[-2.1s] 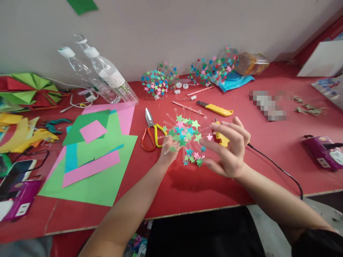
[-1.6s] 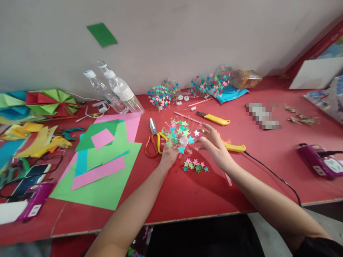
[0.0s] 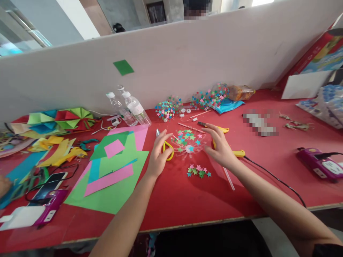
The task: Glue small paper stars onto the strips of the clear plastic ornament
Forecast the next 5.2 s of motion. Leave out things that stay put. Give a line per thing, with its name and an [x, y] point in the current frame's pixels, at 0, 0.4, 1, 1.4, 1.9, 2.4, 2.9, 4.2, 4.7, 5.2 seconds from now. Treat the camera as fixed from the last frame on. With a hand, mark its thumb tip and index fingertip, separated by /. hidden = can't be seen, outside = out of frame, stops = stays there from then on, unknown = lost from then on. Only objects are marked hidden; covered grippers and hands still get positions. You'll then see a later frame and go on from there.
left hand: [172, 148]/[174, 135] [181, 130]/[184, 127] [182, 131]/[184, 127] [183, 131]/[184, 129] [176, 137]/[178, 131] [178, 136]/[179, 137] [179, 141]/[179, 138] [175, 136]/[181, 140] [181, 137]/[187, 135] [181, 134]/[188, 133]
right hand: [206, 146]/[201, 131] [187, 147]/[185, 136] [185, 149]/[182, 137] [185, 151]/[183, 138] [186, 148]/[184, 138] [183, 150]/[182, 136] [184, 149]/[183, 136] [189, 141]/[190, 139] [192, 135]/[191, 129] [194, 134]/[190, 132]

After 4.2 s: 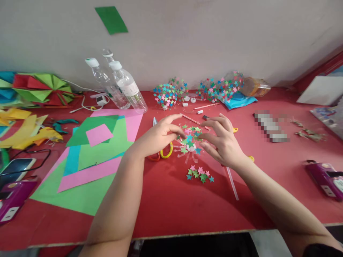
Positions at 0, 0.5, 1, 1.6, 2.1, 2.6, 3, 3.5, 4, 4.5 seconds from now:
clear plastic ornament with stars: [189, 140] [193, 139] [193, 139] [193, 139] [193, 139] [193, 139] [193, 139] [191, 136] [188, 131] [189, 130]
left hand: [179, 133]/[186, 138] [186, 135]/[194, 133] [187, 132]/[196, 131] [186, 133]/[194, 132] [184, 129]/[187, 126] [162, 142]/[160, 141] [177, 151]/[175, 149] [182, 141]/[191, 148] [186, 137]/[190, 143] [191, 159]/[187, 156]
right hand: [199, 144]/[198, 139] [202, 135]/[199, 126] [204, 134]/[198, 129] [209, 129]/[207, 131] [216, 128]/[214, 132] [222, 153]/[221, 156] [213, 153]/[215, 146] [204, 150]/[205, 147] [204, 138]/[203, 128] [214, 158]/[214, 159]

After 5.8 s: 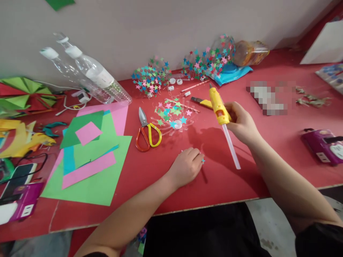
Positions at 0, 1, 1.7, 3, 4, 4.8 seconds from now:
yellow hot glue gun: [220, 108] [221, 115] [221, 122] [195, 164] [208, 143] [202, 152]
pink paper star: hidden hidden hidden hidden [183, 149] [170, 141]
left hand: [203, 161]/[202, 161] [188, 153]/[190, 153] [186, 149]/[185, 152] [190, 154]/[189, 164] [181, 150]/[183, 154] [168, 143]/[170, 147]
right hand: [221, 123]/[220, 111] [212, 126]/[211, 122] [208, 132]/[211, 132] [195, 158]/[192, 157] [198, 153]/[199, 150] [194, 160]/[201, 160]

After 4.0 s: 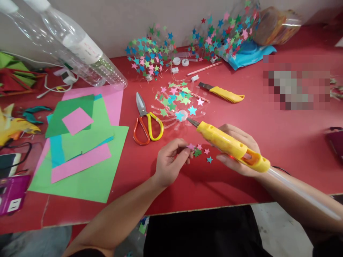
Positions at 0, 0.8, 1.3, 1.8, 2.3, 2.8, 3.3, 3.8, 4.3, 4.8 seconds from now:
yellow hot glue gun: [229, 145] [219, 153] [217, 153] [217, 153] [216, 154] [211, 146] [211, 136] stops
pink paper star: [191, 147] [176, 136] [176, 136] [176, 135] [176, 135] [172, 132] [190, 142] [182, 144] [179, 135] [178, 133]
left hand: [189, 149]/[191, 152] [173, 139]/[176, 144] [174, 140]/[176, 143] [174, 139]/[176, 144] [174, 141]/[177, 145] [169, 135]/[171, 139] [187, 143]/[186, 150] [182, 145]/[179, 152] [173, 136]/[175, 126] [176, 139]/[178, 131]
right hand: [214, 156]/[213, 151] [207, 164]/[214, 162] [206, 162]/[216, 163] [206, 162]/[216, 162] [206, 162]/[217, 162] [223, 147]/[209, 142] [220, 135]/[214, 133] [185, 145]/[188, 145] [185, 134]/[186, 136] [181, 131]/[182, 134]

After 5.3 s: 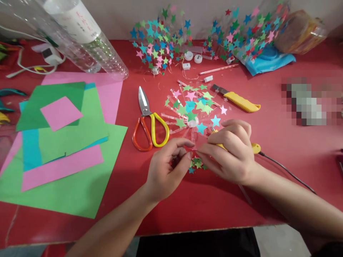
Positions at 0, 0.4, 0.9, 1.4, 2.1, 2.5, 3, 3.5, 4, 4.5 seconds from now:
pink paper star: [195, 150] [194, 148] [194, 142] [191, 138] [188, 130] [189, 134] [185, 133] [173, 131] [173, 134] [173, 134]
left hand: [189, 153]/[193, 148] [192, 152]/[192, 148] [193, 142]/[190, 146] [192, 140]/[188, 144] [192, 135]/[188, 139] [196, 139]/[190, 142] [186, 133]/[187, 141] [176, 139]/[177, 135] [144, 137]/[150, 153] [102, 130]/[119, 145]
right hand: [201, 150]/[199, 154] [202, 144]/[202, 148] [206, 142]/[204, 143] [220, 137]/[217, 140] [235, 151]/[231, 156] [250, 166]/[243, 173] [235, 159]/[230, 164] [233, 145]/[229, 150] [233, 133]/[225, 136] [235, 139]/[229, 144]

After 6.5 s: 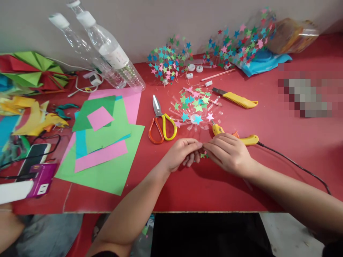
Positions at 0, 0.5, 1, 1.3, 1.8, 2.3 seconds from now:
yellow hot glue gun: [223, 136] [223, 136] [227, 138] [227, 136] [271, 154] [233, 155]
green paper star: hidden [204, 146] [196, 138] [197, 139] [198, 141] [190, 138]
left hand: [204, 143]/[201, 153] [205, 148]/[203, 151] [194, 141]/[193, 145] [195, 140]/[194, 145] [197, 143]/[196, 147] [189, 140]/[191, 144]
right hand: [207, 151]/[204, 149] [207, 146]/[207, 149] [237, 140]/[225, 130] [240, 140]/[233, 134] [248, 157]/[251, 153] [225, 164]/[233, 165]

